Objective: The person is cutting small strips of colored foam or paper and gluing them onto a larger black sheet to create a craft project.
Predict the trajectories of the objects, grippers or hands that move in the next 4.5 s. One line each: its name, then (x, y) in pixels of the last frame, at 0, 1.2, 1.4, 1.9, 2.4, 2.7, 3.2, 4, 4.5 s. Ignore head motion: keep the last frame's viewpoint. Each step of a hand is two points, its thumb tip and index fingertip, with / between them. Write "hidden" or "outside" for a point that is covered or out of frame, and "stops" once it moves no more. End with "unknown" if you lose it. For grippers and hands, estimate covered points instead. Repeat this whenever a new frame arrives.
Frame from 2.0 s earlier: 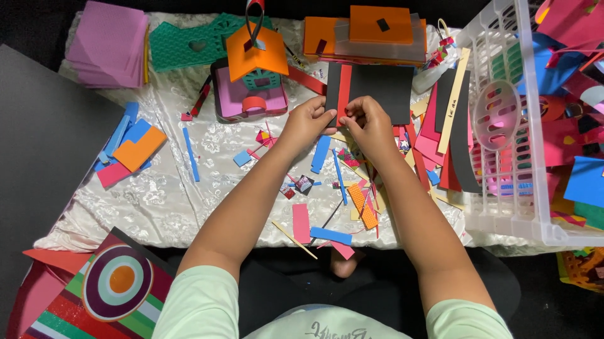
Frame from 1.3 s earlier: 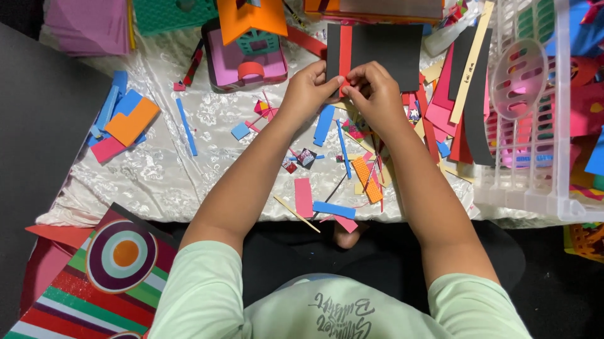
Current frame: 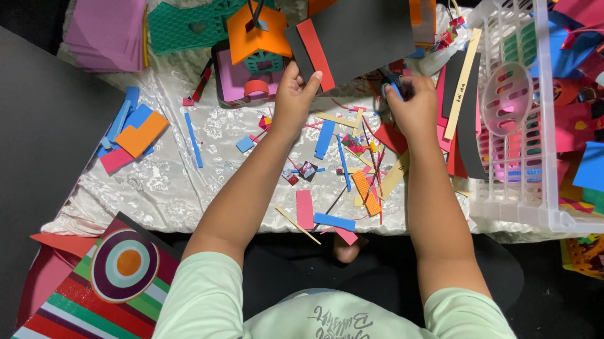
black foam sheet: (355, 36) (342, 30) (358, 41) (367, 45) (364, 45) (363, 44) (363, 44) (334, 25) (384, 87)
red foam strip: (315, 55) (302, 50) (317, 56) (327, 61) (323, 61) (322, 60) (322, 61) (296, 50) (372, 95)
black-handled scissors: (392, 85) (359, 109) (356, 115) (354, 115) (352, 115) (351, 114) (351, 114) (358, 111) (359, 121)
left hand: (318, 79)/(316, 60) (310, 72)/(308, 57) (321, 80)/(319, 68) (330, 82)/(325, 74) (329, 80)/(324, 71) (327, 80)/(323, 71) (328, 79)/(322, 72) (304, 69)/(300, 56) (353, 105)/(363, 91)
right hand: (390, 89)/(401, 84) (348, 120)/(349, 109) (344, 122)/(346, 114) (343, 123)/(347, 122) (340, 123)/(348, 126) (341, 122)/(349, 127) (342, 122)/(350, 129) (365, 125)/(368, 105) (356, 105)/(365, 99)

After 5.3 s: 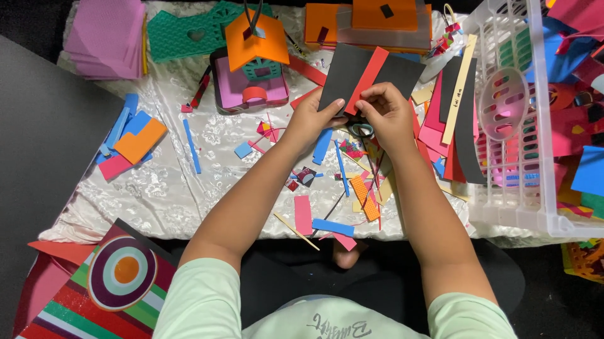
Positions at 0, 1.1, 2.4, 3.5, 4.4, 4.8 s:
black foam sheet: (372, 79) (367, 78) (354, 68) (322, 39) (340, 48) (339, 49)
red foam strip: (366, 80) (355, 80) (335, 73) (295, 55) (313, 63) (313, 64)
black-handled scissors: (359, 126) (359, 126) (359, 119) (358, 122) (348, 118) (347, 118)
left hand: (341, 100)/(342, 94) (337, 99)/(339, 93) (333, 92)/(322, 86) (306, 75)/(292, 70) (322, 85)/(311, 75) (321, 86)/(309, 74)
right hand: (356, 102)/(362, 96) (349, 105)/(352, 95) (353, 101)/(357, 98) (346, 128)/(349, 119) (338, 123)/(340, 124) (337, 124)/(340, 123)

